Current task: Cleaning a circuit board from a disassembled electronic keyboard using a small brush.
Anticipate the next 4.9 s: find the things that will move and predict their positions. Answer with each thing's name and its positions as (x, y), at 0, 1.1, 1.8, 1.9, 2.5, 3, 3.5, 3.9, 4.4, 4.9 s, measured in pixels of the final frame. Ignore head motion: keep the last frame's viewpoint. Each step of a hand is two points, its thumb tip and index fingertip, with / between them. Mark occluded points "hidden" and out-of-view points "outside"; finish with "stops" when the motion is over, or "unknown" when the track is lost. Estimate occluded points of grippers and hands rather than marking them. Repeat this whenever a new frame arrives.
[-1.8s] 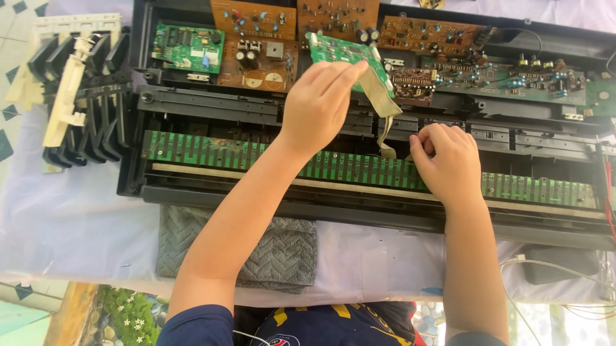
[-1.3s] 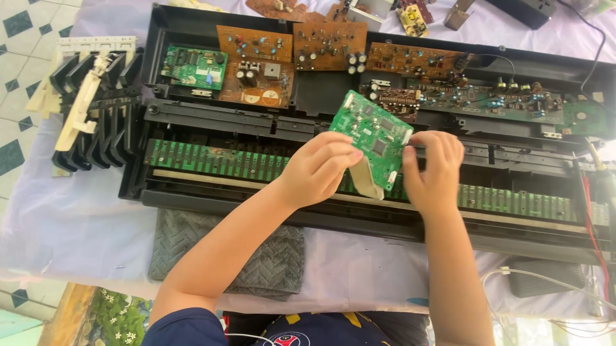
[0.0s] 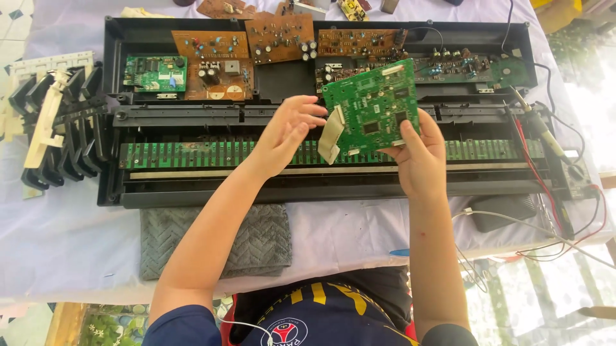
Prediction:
small green circuit board with ribbon cable: (372, 109) (322, 191) (350, 157) (351, 156) (347, 150) (347, 139) (346, 138) (347, 141) (357, 145) (359, 149)
left hand: (306, 125)/(317, 98) (308, 120)/(320, 132) (315, 130)/(305, 147) (319, 131)/(305, 148) (318, 139)/(305, 141) (315, 137)/(310, 124) (309, 139)/(307, 138) (306, 145)/(308, 145) (326, 136)/(317, 142) (330, 146)/(331, 137)
right hand: (409, 125)/(404, 112) (311, 223)/(310, 223) (381, 181)/(374, 176) (380, 180)/(376, 173) (385, 164)/(382, 158) (382, 156)/(375, 154) (381, 156)/(366, 153) (383, 160)/(373, 153) (396, 169)/(391, 164) (394, 174)/(390, 168)

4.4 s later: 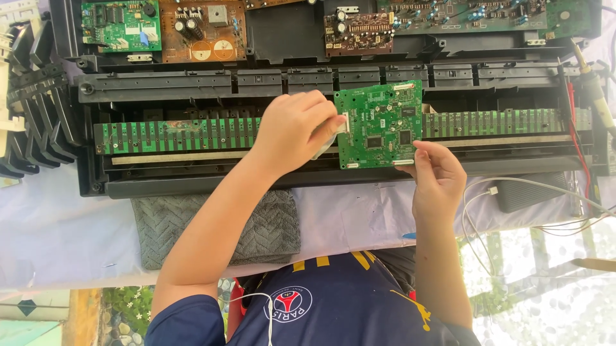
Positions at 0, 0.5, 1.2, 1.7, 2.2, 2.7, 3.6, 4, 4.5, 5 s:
small green circuit board with ribbon cable: (379, 125) (381, 130) (384, 129) (381, 133) (385, 133) (375, 140) (378, 138) (374, 136) (374, 131) (375, 128)
small black-handled paintbrush: hidden hidden (604, 168) (604, 168) (604, 168) (604, 168) (598, 164) outside hidden hidden
left hand: (343, 117)/(331, 124) (345, 126)/(347, 115) (354, 123)/(331, 133) (354, 126)/(336, 130) (356, 122)/(337, 132) (347, 127)/(328, 138) (348, 126)/(332, 138) (344, 125)/(329, 136) (343, 121)/(330, 130) (345, 118)/(332, 127)
right hand: (423, 152)/(417, 145) (421, 160)/(416, 152) (412, 164)/(410, 157) (470, 140)/(484, 123) (615, 212)/outside outside (590, 205)/(602, 202) outside outside (615, 259)/(615, 258)

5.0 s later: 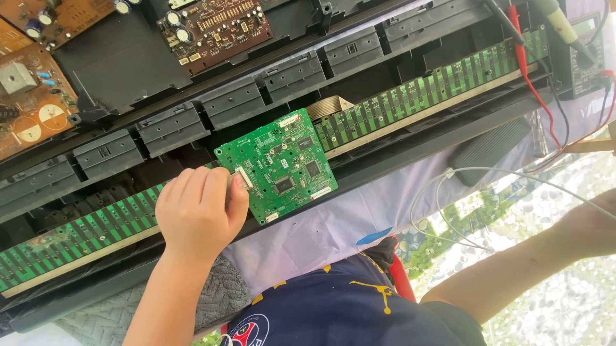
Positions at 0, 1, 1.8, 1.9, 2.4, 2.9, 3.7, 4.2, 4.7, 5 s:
small green circuit board with ribbon cable: (277, 166) (281, 167) (281, 165) (282, 165) (282, 171) (277, 182) (250, 191) (186, 157) (205, 178) (217, 186)
small black-handled paintbrush: hidden (554, 165) (577, 195) (578, 196) (562, 169) (517, 160) (357, 129) (327, 113) (276, 138) (210, 169)
dark gray power bank: (489, 151) (493, 161) (512, 170) (512, 171) (505, 162) (498, 178) stops
left hand: (230, 175)/(222, 187) (236, 177)/(226, 187) (235, 176)/(224, 187) (235, 176)/(224, 189) (233, 179)/(223, 194) (239, 188)/(224, 192) (214, 188)/(198, 208) (182, 190)/(160, 212) (179, 196)/(150, 220) (177, 206)/(154, 220)
right hand: (593, 191)/(593, 191) (495, 166)/(514, 162) (497, 181)/(533, 176) (499, 180)/(529, 176) (505, 158)/(524, 168) (554, 222)/(545, 227) (357, 115)/(377, 96) (398, 71)/(408, 56) unknown

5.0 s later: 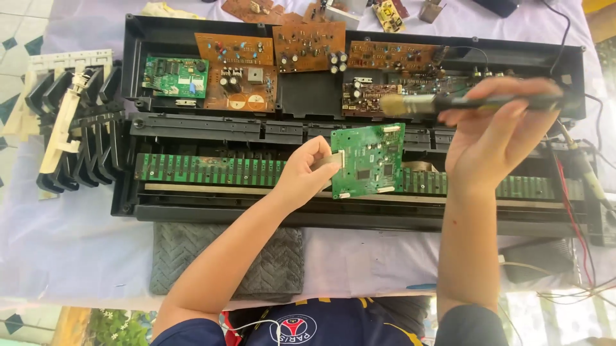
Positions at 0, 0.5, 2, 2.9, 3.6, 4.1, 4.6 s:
small green circuit board with ribbon cable: (368, 161) (365, 155) (361, 145) stops
small black-handled paintbrush: (467, 103) (379, 139) (372, 160) (388, 188) (392, 173) (404, 150) (407, 146)
left hand: (333, 164)/(320, 164) (335, 163)/(347, 139) (336, 155)/(343, 133) (335, 155)/(341, 135) (336, 160)/(334, 138) (336, 155)/(336, 146) (337, 156)/(336, 144)
right hand: (522, 99)/(516, 84) (400, 140)/(404, 135) (384, 166)/(372, 162) (392, 200)/(377, 205) (381, 172)/(365, 164) (405, 150)/(392, 150) (412, 149)/(395, 150)

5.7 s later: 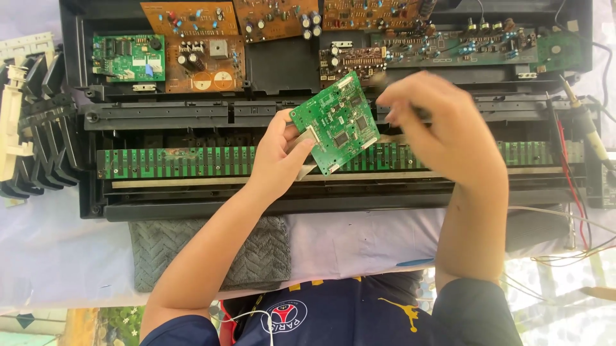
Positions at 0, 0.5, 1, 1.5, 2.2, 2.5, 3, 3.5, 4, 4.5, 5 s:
small black-handled paintbrush: (402, 98) (401, 85) (408, 79) (348, 157) (360, 168) (395, 121) (403, 147) (416, 156) (410, 148) (415, 134) (408, 157)
right hand: (400, 105)/(382, 109) (390, 101)/(372, 105) (396, 96)/(377, 95) (357, 169)/(331, 172) (375, 191)/(354, 210) (417, 158)/(383, 175) (420, 165)/(396, 178) (426, 167)/(399, 179) (419, 168)/(399, 171) (422, 143)/(399, 145) (410, 167)/(384, 171)

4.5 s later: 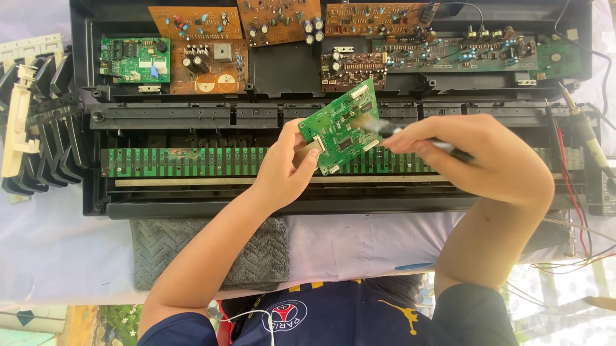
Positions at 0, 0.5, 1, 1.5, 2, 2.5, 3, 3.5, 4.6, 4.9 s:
small black-handled paintbrush: (412, 137) (405, 160) (404, 140) (403, 147) (406, 125) (396, 114) (400, 105) (413, 98) (405, 104) (397, 138)
left hand: (314, 151)/(315, 128) (314, 149)/(313, 126) (314, 152)/(311, 128) (313, 151)/(310, 125) (313, 151)/(310, 125) (313, 151)/(310, 123) (312, 154)/(310, 122) (314, 152)/(311, 118) (310, 143)/(309, 108) (305, 147)/(311, 106)
right hand: (419, 146)/(396, 148) (407, 170)/(382, 174) (415, 143)/(389, 149) (415, 156)/(390, 161) (417, 132)/(392, 134) (416, 131)/(391, 134) (413, 103)/(391, 110) (426, 90)/(402, 101) (417, 104)/(435, 103) (405, 178)/(411, 165)

